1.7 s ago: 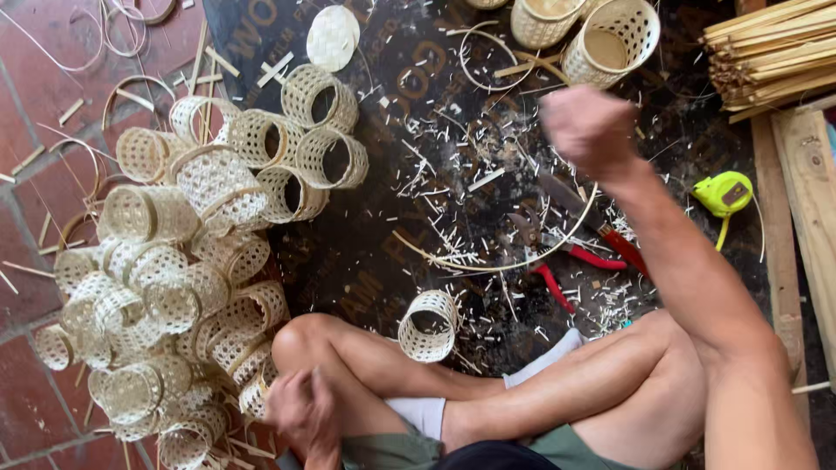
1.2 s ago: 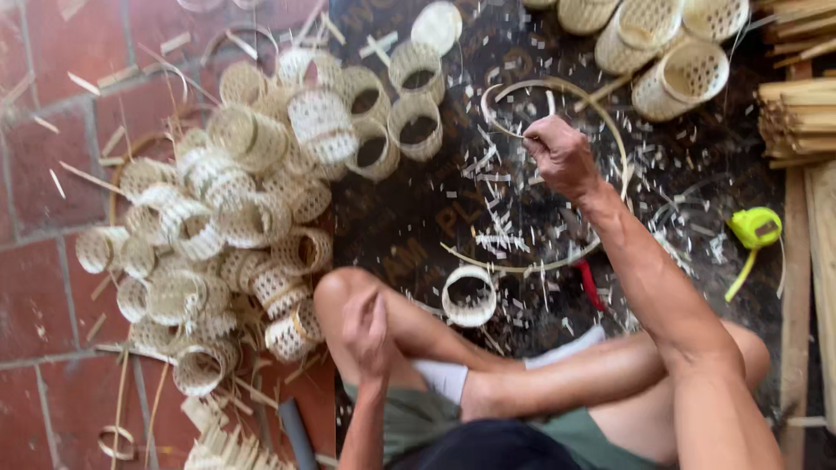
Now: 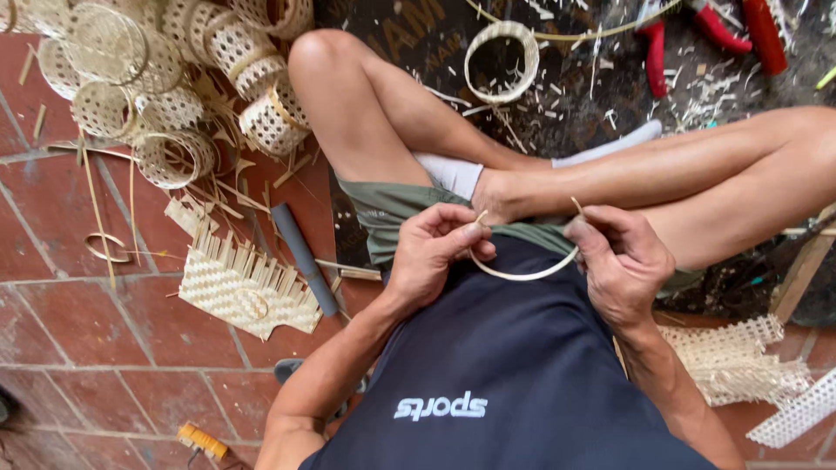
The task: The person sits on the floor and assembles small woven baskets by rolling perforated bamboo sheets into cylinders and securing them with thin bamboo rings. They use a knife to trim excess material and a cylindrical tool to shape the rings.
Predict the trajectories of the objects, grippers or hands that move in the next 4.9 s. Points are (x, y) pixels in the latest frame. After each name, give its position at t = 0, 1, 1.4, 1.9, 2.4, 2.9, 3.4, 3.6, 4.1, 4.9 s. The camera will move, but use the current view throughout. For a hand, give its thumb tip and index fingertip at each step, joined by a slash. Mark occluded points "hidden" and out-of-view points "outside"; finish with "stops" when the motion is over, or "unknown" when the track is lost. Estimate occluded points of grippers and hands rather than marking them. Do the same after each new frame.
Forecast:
thin curved bamboo strip: (525, 274) (522, 262) (533, 264) (522, 276) (527, 261) (518, 267) (526, 184) (521, 118) (557, 78) (569, 308)
knife with red handle: (759, 18) (759, 18) (759, 18) (759, 18) (759, 18) (759, 18) (759, 18) (759, 18) (693, 106) (577, 259)
left hand: (474, 220)/(478, 211) (523, 223)/(527, 223) (522, 219)/(535, 225) (513, 248)/(509, 262) (499, 264)/(501, 277) (490, 273)/(494, 281) (509, 171)/(516, 165) (505, 142)/(516, 145) (541, 105)/(560, 98) (535, 212)/(554, 203)
right hand: (577, 225)/(586, 207) (552, 227)/(542, 211) (559, 226)/(553, 216) (549, 265)/(539, 243) (539, 259)/(541, 246) (534, 272)/(536, 259) (612, 206)/(614, 184) outside outside (582, 262)/(577, 204)

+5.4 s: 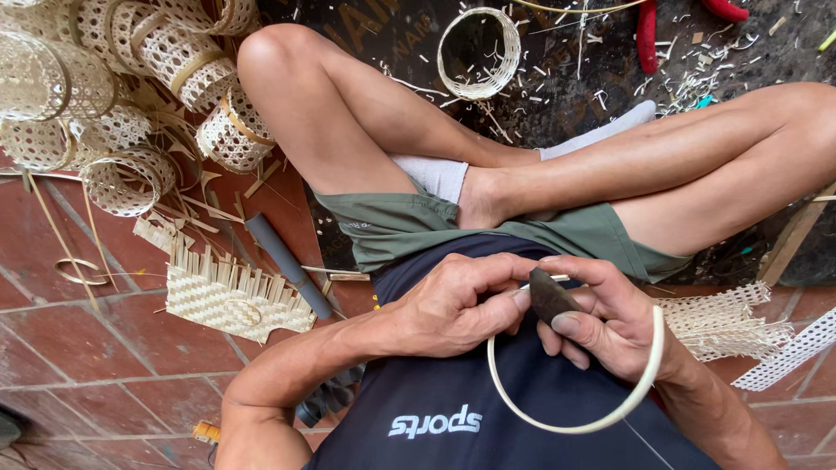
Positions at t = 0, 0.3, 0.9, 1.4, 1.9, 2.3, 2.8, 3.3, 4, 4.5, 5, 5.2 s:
thin curved bamboo strip: (581, 420) (583, 462) (534, 430) (539, 285) (498, 201) (521, 218) (520, 270) (522, 240) (526, 229) (482, 154) (557, 97) (548, 189)
knife with red handle: (562, 311) (563, 323) (663, 320) (615, 255) (650, 261) (580, 342) (629, 381) (561, 346) (686, 252) outside outside outside
left hand: (524, 299)/(551, 276) (528, 314)/(548, 298) (515, 310)/(541, 286) (517, 279)/(535, 252) (518, 270)/(540, 250) (543, 307)/(555, 292) (532, 365)/(534, 349) (542, 335)/(550, 321) (502, 306)/(512, 299) (457, 169)/(453, 145) (536, 137)/(539, 119) (455, 127)/(455, 92)
right hand: (567, 322)/(552, 265) (569, 338)/(555, 277) (659, 296)/(694, 207) (577, 224)/(633, 142) (646, 222)/(698, 153) (575, 323)/(553, 277) (620, 365)/(605, 316) (566, 350)/(539, 299) (754, 197)/(805, 139) outside (569, 154)/(603, 122) (612, 164)/(640, 123)

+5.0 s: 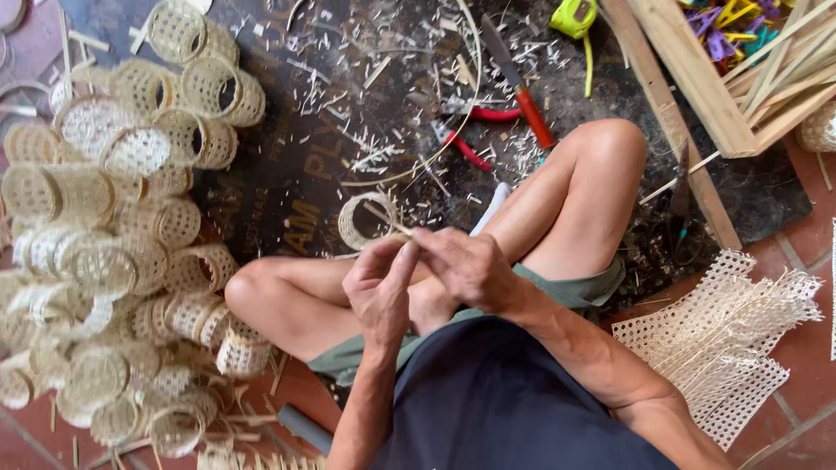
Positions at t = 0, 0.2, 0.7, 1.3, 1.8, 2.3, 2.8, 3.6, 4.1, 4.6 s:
thin curved bamboo strip: (396, 227) (424, 281) (434, 349) (439, 378) (443, 377) (403, 338) (378, 319) (419, 201) (427, 183) (402, 198)
left hand: (405, 253)/(401, 242) (343, 276)/(335, 257) (386, 345)/(398, 335) (424, 384)/(437, 381) (441, 407)/(446, 403) (402, 350)/(410, 349) (382, 330)/(388, 332) (416, 242)/(421, 241) (420, 226)/(426, 227) (398, 229)/(405, 229)
right hand: (425, 253)/(419, 229) (456, 244)/(448, 216) (460, 301)/(443, 289) (468, 364)/(441, 363) (456, 395)/(458, 387) (409, 334)/(412, 325) (378, 319)/(368, 313) unknown

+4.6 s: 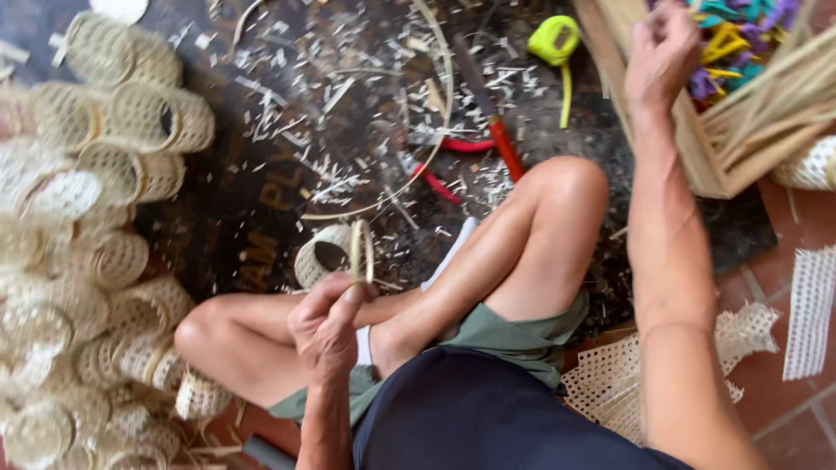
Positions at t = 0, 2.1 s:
left hand: (357, 289)/(365, 289) (363, 307)/(370, 308)
right hand: (664, 5)/outside outside

